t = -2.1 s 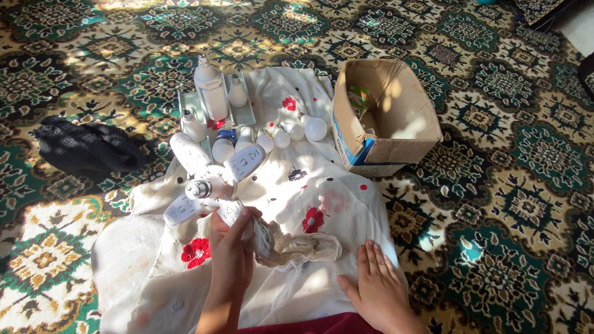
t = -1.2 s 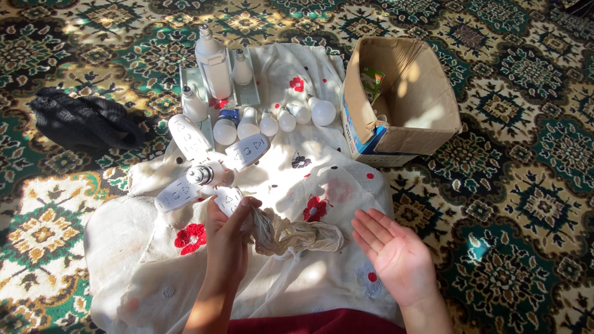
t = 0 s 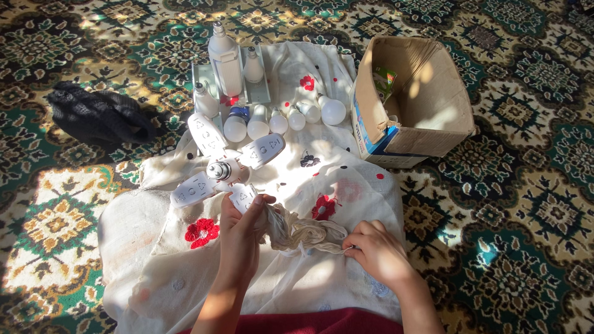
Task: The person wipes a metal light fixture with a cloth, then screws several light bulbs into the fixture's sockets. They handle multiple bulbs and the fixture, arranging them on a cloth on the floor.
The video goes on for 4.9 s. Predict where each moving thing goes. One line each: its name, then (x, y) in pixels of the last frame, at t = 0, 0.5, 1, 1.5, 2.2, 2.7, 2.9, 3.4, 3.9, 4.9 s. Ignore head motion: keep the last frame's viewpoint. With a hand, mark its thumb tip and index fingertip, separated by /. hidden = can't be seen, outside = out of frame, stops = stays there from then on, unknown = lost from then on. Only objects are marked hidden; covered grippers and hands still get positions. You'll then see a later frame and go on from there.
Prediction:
white four-blade fan-shaped light fixture: (228, 171) (230, 170) (228, 166) (251, 167) (259, 170) (259, 170) (259, 170) (257, 166) (266, 171) (258, 173)
crumpled off-white wiping rag: (299, 233) (296, 224) (282, 217) (300, 165) (287, 175) (289, 180) (289, 180) (301, 163) (288, 176) (292, 194)
left hand: (258, 199)/(252, 191) (260, 199)/(255, 193) (252, 197)/(252, 183) (260, 198)/(262, 194) (249, 197)/(263, 201) (252, 196)/(260, 205) (256, 197)/(262, 203) (257, 200)/(261, 196) (263, 204)/(268, 202) (249, 204)/(258, 204)
right hand: (347, 255)/(346, 246) (345, 200)/(344, 196) (268, 244)/(266, 181) (307, 176)/(308, 147) (281, 185)/(279, 172) (294, 179)/(291, 170) (296, 179)/(295, 171) (284, 190)/(279, 179) (284, 190)/(284, 176) (305, 181)/(298, 168)

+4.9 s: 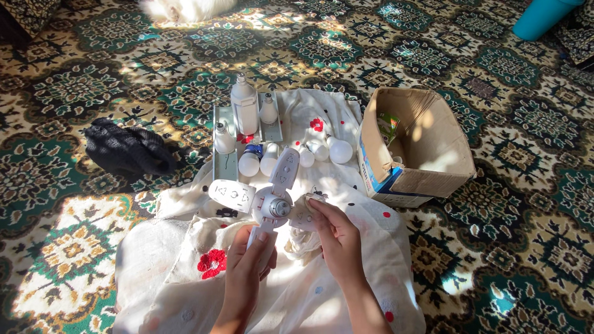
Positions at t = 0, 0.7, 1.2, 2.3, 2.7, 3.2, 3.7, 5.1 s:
white four-blade fan-shaped light fixture: (273, 206) (253, 201) (264, 203) (263, 202) (267, 202) (263, 204) (268, 205) (264, 201)
left hand: (262, 235)/(271, 236) (252, 231)/(258, 230) (255, 230)/(269, 233) (253, 227)/(267, 234) (251, 229)/(272, 236) (254, 228)/(266, 238) (259, 230)/(268, 237) (260, 227)/(272, 232)
right hand: (316, 215)/(310, 203) (317, 216)/(319, 202) (341, 211)/(339, 203) (319, 216)/(317, 214) (311, 220)/(316, 210) (318, 223)/(317, 208) (311, 230)/(304, 216) (338, 215)/(328, 210)

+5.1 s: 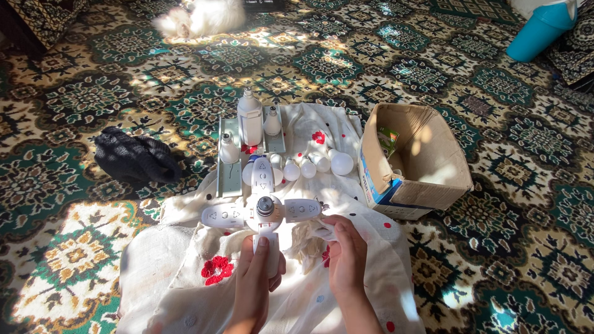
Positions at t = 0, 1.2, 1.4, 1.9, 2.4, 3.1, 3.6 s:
white four-blade fan-shaped light fixture: (265, 212) (282, 220) (283, 212) (281, 144) (326, 138) (324, 135) (322, 126)
crumpled off-white wiping rag: (306, 239) (308, 244) (307, 239) (326, 188) (367, 146) (361, 129) (351, 133)
left hand: (261, 238)/(273, 243) (284, 251)/(287, 242) (281, 243)/(286, 241) (283, 182)/(285, 180) (327, 186)/(325, 173) (324, 173)/(320, 157) (314, 169)/(315, 157)
right hand: (338, 227)/(328, 221) (322, 230)/(320, 222) (325, 226)/(329, 220) (350, 183)/(354, 161) (382, 145)/(387, 128) (358, 138)/(362, 121) (356, 161)/(356, 120)

